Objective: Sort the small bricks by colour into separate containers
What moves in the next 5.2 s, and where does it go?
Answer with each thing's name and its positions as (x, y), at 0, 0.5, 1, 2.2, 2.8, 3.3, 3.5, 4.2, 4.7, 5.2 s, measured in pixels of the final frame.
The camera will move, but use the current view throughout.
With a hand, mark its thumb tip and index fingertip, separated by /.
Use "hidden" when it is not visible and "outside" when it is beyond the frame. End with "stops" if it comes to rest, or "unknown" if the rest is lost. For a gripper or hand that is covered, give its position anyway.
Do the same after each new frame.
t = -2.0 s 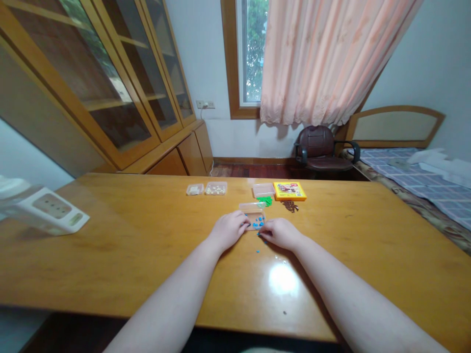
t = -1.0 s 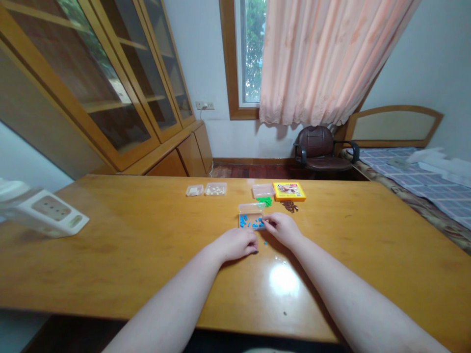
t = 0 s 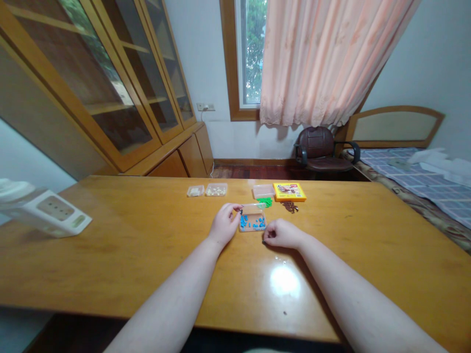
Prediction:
clear plastic box for blue bricks: (252, 221) (253, 220) (253, 221) (254, 221) (253, 220) (241, 209) (241, 198) (239, 190) stops
clear plastic box for green bricks: (263, 190) (263, 190) (263, 190) (263, 190) (263, 190) (263, 190) (263, 190) (265, 190) (266, 203) (261, 211)
pile of small green bricks: (265, 202) (265, 202) (265, 202) (265, 202) (265, 202) (265, 202) (265, 202) (265, 202) (270, 214) (268, 225)
left hand: (239, 213)/(242, 209) (239, 213)/(241, 206) (241, 216)/(245, 212) (248, 227)/(251, 217) (258, 248)/(253, 220) (251, 224)/(243, 207) (252, 214)/(242, 198) (269, 202)/(268, 191) (267, 218)/(269, 203) (263, 231)/(265, 213)
right hand: (268, 240)/(266, 243) (269, 217)/(270, 222) (282, 241)/(278, 238) (265, 226)/(259, 218) (263, 230)/(254, 227) (266, 223)/(259, 218) (266, 222)/(261, 218) (290, 203)/(281, 201) (284, 205)/(277, 197) (282, 203)/(274, 197)

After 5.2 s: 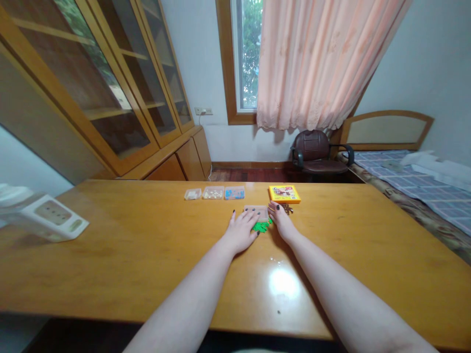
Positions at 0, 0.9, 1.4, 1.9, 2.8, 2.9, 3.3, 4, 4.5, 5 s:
clear plastic box for green bricks: (256, 214) (256, 212) (255, 217) (256, 220) (260, 213) (258, 213) (258, 216) (253, 216) (252, 217) (261, 225)
left hand: (258, 233)/(260, 215) (253, 224)/(252, 207) (249, 228)/(253, 214) (249, 242)/(246, 211) (252, 224)/(256, 219) (250, 217)/(248, 206) (257, 220)/(253, 205) (260, 220)/(255, 205) (258, 222)/(253, 207) (256, 231)/(252, 203)
right hand: (277, 205)/(269, 200) (276, 207)/(270, 203) (266, 216)/(265, 208) (263, 229)/(263, 208) (264, 221)/(265, 205) (264, 220)/(265, 204) (261, 223)/(260, 209) (262, 224)/(255, 212) (264, 222)/(256, 214) (278, 207)/(273, 210)

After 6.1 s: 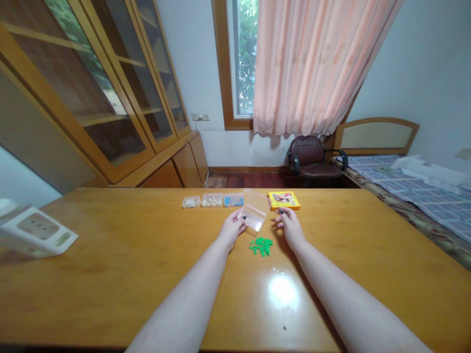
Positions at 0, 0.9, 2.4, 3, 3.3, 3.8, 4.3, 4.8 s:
left hand: (249, 219)/(247, 209) (250, 227)/(250, 227) (250, 241)/(251, 242) (251, 228)/(250, 230) (252, 232)/(254, 232) (252, 239)/(254, 240) (251, 230)/(252, 230) (254, 243)/(255, 242)
right hand: (279, 212)/(277, 211) (270, 225)/(269, 226) (270, 233)/(270, 236) (271, 238)/(267, 239) (271, 237)/(268, 240) (270, 230)/(267, 231) (271, 240)/(267, 241) (271, 238)/(268, 241)

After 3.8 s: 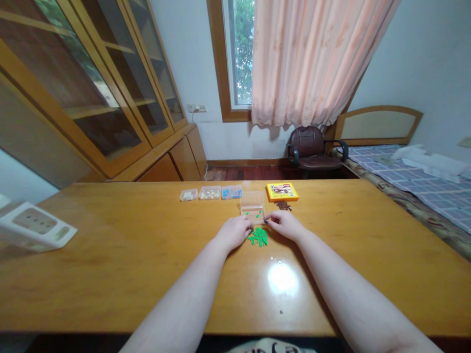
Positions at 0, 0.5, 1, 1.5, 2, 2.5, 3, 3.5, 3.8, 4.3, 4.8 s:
left hand: (250, 231)/(252, 232) (249, 222)/(250, 222) (252, 235)/(253, 233) (251, 233)/(251, 234) (249, 218)/(250, 218) (254, 230)/(257, 227) (253, 231)/(254, 231) (253, 231)/(253, 231) (250, 219)/(252, 219) (251, 231)/(253, 233) (249, 232)/(249, 233)
right hand: (268, 222)/(265, 223) (269, 231)/(265, 233) (269, 230)/(266, 232) (270, 229)/(269, 231) (268, 227)/(268, 230) (267, 215)/(266, 217) (266, 231)/(263, 230) (266, 231)/(264, 231) (266, 232)/(262, 230) (266, 232)/(266, 232) (267, 231)/(265, 234)

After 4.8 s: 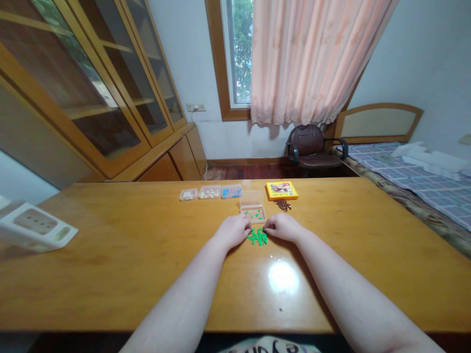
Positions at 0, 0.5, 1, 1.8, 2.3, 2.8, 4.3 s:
left hand: (248, 230)/(248, 232) (249, 231)/(248, 232) (249, 232)/(249, 232) (248, 231)/(251, 231) (249, 230)/(249, 230) (246, 219)/(248, 216) (249, 228)/(252, 227)
right hand: (267, 230)/(265, 232) (267, 230)/(266, 231) (268, 230)/(267, 232) (267, 230)/(264, 230) (266, 229)/(265, 231) (266, 228)/(265, 229) (275, 227)/(276, 231)

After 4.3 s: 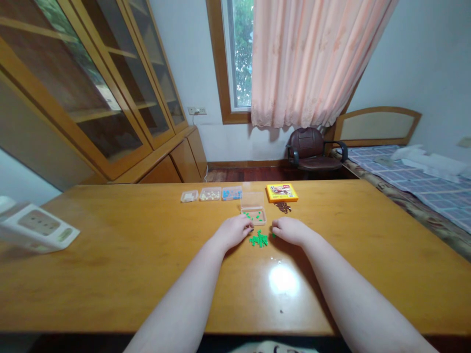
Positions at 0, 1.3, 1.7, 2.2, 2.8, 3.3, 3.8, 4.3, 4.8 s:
left hand: (250, 230)/(252, 229) (250, 223)/(253, 218) (251, 226)/(256, 222) (250, 226)/(254, 224) (250, 234)/(251, 234) (249, 233)/(251, 231) (249, 232)/(249, 233) (248, 220)/(250, 219) (254, 233)/(258, 232)
right hand: (275, 228)/(277, 233) (274, 226)/(275, 229) (272, 228)/(271, 230) (270, 224)/(271, 225) (277, 221)/(276, 224) (268, 216)/(269, 218) (264, 231)/(260, 230) (263, 232)/(260, 232) (263, 232)/(262, 234)

